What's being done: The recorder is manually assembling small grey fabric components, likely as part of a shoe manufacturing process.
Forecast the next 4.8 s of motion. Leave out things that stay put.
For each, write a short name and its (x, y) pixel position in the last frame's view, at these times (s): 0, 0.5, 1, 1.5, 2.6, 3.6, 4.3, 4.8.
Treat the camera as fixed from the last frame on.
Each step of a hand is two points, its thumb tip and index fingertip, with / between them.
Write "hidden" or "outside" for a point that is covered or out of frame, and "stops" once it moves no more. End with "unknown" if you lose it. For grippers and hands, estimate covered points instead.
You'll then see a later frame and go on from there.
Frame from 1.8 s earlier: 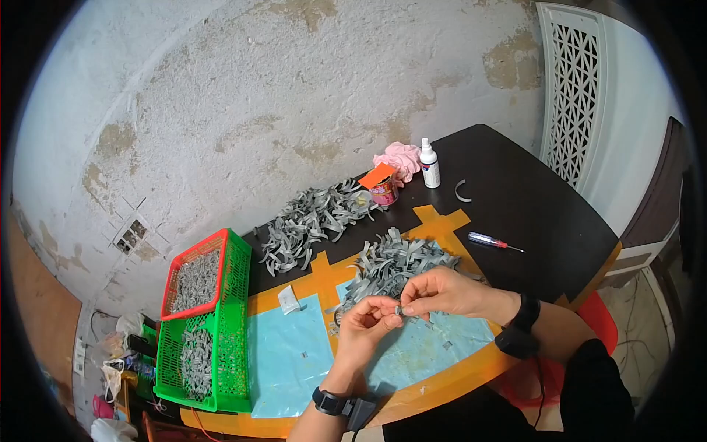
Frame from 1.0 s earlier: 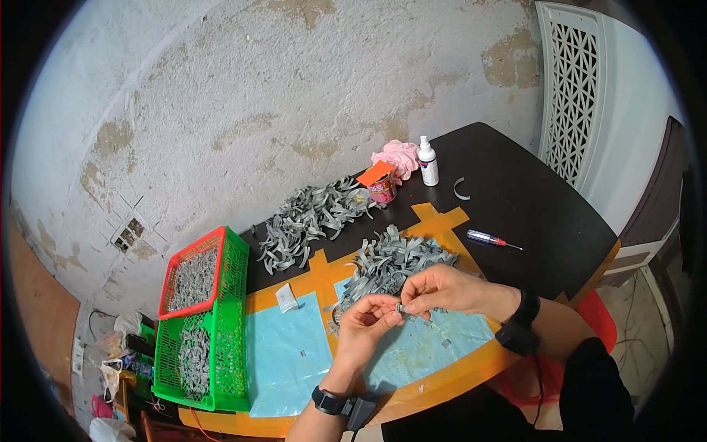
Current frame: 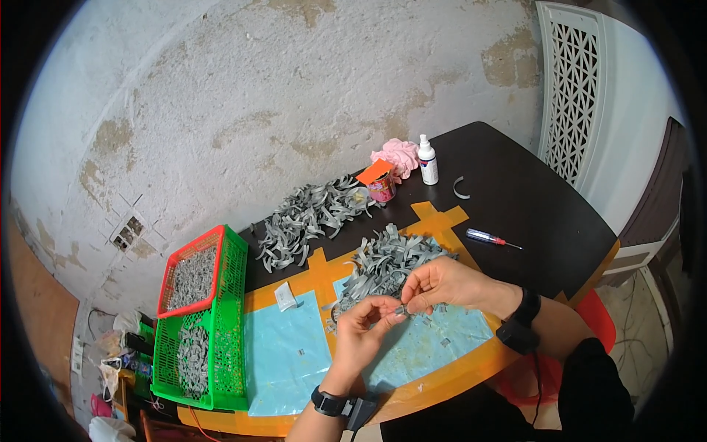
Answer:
grey fabric strip with small buckle: (401, 311) (402, 307) (402, 314) (400, 309) (401, 308) (402, 310) (395, 301) (392, 298)
left hand: (402, 316)/(400, 304) (400, 314)/(395, 303) (401, 315)/(399, 305) (395, 308)/(395, 302) (398, 310)/(399, 305) (400, 311)/(402, 305) (395, 306)/(396, 294) (387, 300)/(389, 293)
right hand: (411, 308)/(408, 302) (412, 305)/(410, 306) (412, 290)/(410, 282) (411, 304)/(412, 304) (411, 305)/(413, 306) (411, 308)/(412, 309) (406, 300)/(406, 299) (401, 299)/(401, 296)

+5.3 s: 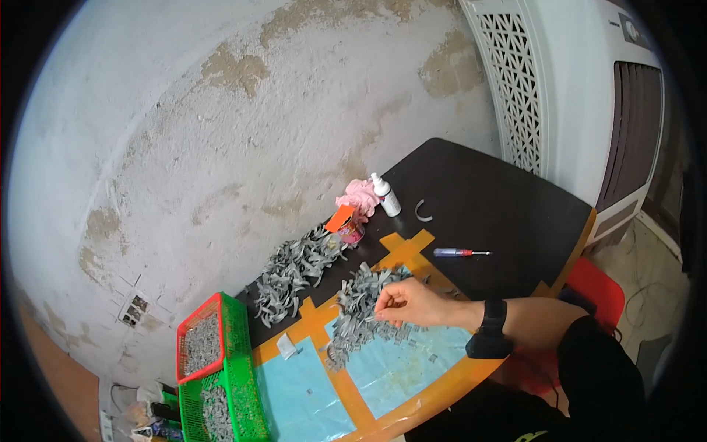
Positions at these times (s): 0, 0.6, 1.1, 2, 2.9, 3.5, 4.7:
grey fabric strip with small buckle: (377, 315) (362, 335) (363, 330) (373, 323) (389, 343) (390, 345) (379, 337)
left hand: outside (355, 344)/(350, 332) (359, 332)/(359, 327) (361, 334)/(363, 326) (386, 341)/(387, 337) (388, 343)/(389, 339) (372, 337)/(375, 333)
right hand: (375, 323)/(378, 321) (376, 328)/(377, 327) (420, 360)/(422, 357) (384, 311)/(369, 301) (397, 338)/(394, 337) (396, 340)/(397, 339) (388, 328)/(387, 330)

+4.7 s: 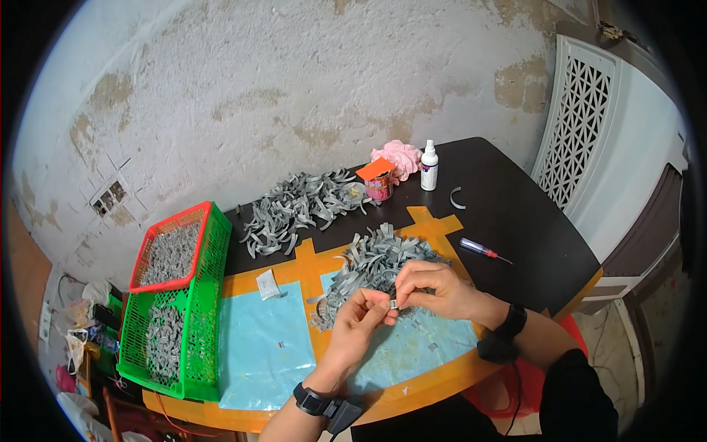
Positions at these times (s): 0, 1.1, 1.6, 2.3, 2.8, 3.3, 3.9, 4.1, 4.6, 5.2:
left hand: (385, 302)/(388, 298) (395, 311)/(389, 297) (395, 314)/(390, 302) (398, 318)/(395, 305) (400, 320)/(395, 309) (399, 320)/(395, 307) (400, 322)/(395, 307) (401, 324)/(395, 307) (404, 324)/(399, 309) (396, 315)/(390, 293)
right hand: (407, 297)/(406, 299) (406, 300)/(399, 296) (404, 301)/(402, 297) (405, 307)/(406, 296) (406, 312)/(406, 294) (406, 311)/(405, 296) (404, 314)/(411, 300) (405, 313)/(411, 300) (406, 314)/(416, 300) (403, 319)/(403, 302)

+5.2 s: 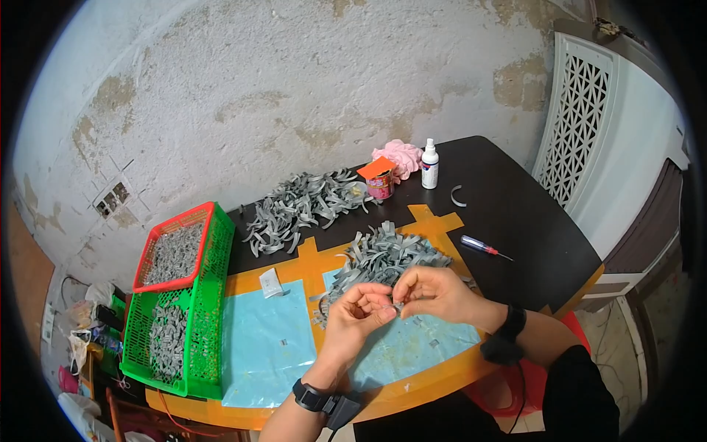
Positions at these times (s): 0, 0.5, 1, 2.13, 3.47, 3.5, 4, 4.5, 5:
left hand: (396, 311)/(390, 290) (393, 308)/(389, 287) (385, 299)/(391, 289) (168, 320)/(154, 306) (398, 301)/(399, 297) (399, 303)/(399, 299) (385, 292)/(386, 282) (394, 297)/(392, 288) (401, 303)/(391, 290)
right hand: (404, 316)/(403, 298) (401, 312)/(398, 302) (403, 308)/(398, 298) (421, 271)/(422, 263) (412, 280)/(411, 275) (410, 287)/(409, 281) (410, 283)/(403, 282) (411, 289)/(407, 286) (416, 291)/(410, 291)

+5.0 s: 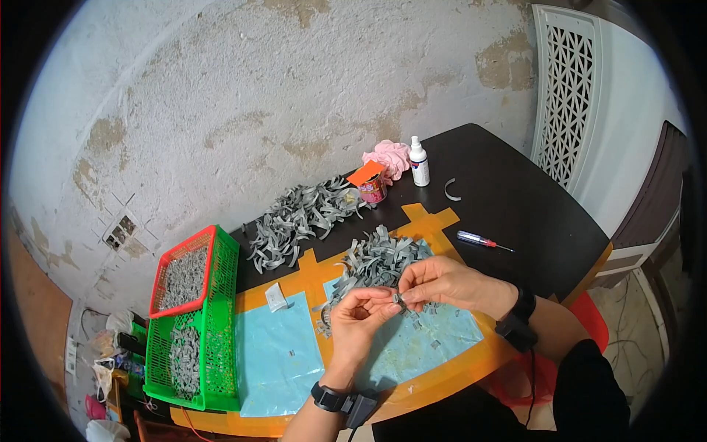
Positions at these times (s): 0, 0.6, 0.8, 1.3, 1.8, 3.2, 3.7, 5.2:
left hand: (398, 308)/(386, 295) (405, 312)/(397, 292) (405, 314)/(401, 292) (397, 302)/(397, 291) (389, 299)/(395, 293) (394, 296)/(395, 293) (394, 295)/(390, 296) (393, 299)/(388, 299)
right hand: (411, 295)/(405, 295) (412, 304)/(406, 291) (411, 307)/(404, 290) (409, 301)/(404, 289) (417, 303)/(409, 305) (407, 290)/(402, 281) (404, 290)/(398, 267) (409, 280)/(408, 272)

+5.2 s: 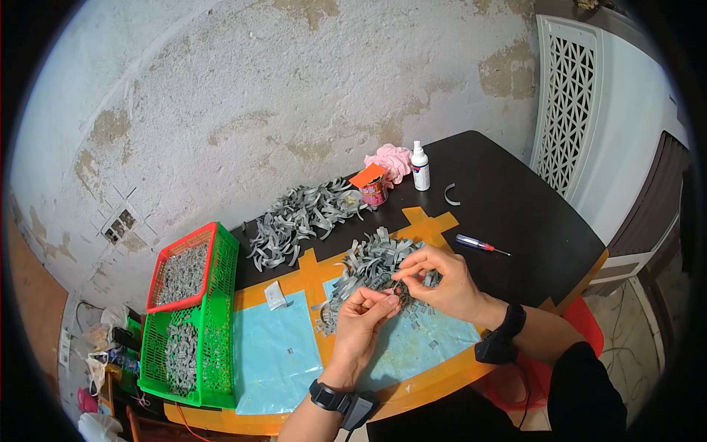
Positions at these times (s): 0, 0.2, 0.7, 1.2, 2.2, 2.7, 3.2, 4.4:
grey fabric strip: (395, 285) (395, 283) (385, 294) (388, 293) (383, 294) (384, 293) (384, 294) (396, 307)
left hand: (393, 299)/(388, 298) (392, 297)/(388, 294) (384, 298)/(376, 294) (381, 294)/(381, 294) (377, 295)/(375, 296) (379, 299)/(376, 298) (389, 301)/(383, 288) (400, 314)/(388, 291)
right hand: (410, 280)/(408, 272) (409, 280)/(404, 268) (401, 303)/(399, 295) (400, 297)/(400, 288) (398, 300)/(393, 296) (400, 305)/(398, 301) (402, 297)/(397, 295) (408, 305)/(401, 292)

